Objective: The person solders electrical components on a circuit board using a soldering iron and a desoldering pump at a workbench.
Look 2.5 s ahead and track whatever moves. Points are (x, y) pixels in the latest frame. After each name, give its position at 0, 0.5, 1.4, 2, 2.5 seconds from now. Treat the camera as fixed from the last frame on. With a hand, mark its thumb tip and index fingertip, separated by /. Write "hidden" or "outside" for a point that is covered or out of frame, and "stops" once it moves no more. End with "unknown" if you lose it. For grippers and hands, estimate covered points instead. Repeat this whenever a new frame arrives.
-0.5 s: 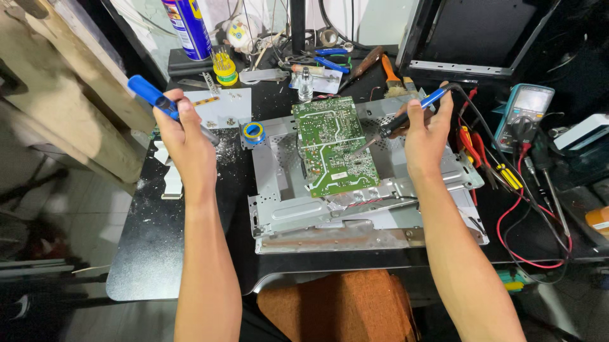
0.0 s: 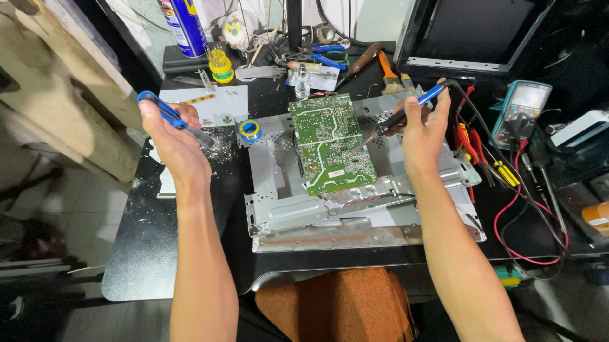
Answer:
left hand: (142, 109)/(174, 116) (183, 101)/(191, 103) (156, 112)/(173, 109) (159, 105)/(188, 114) (157, 109)/(174, 109)

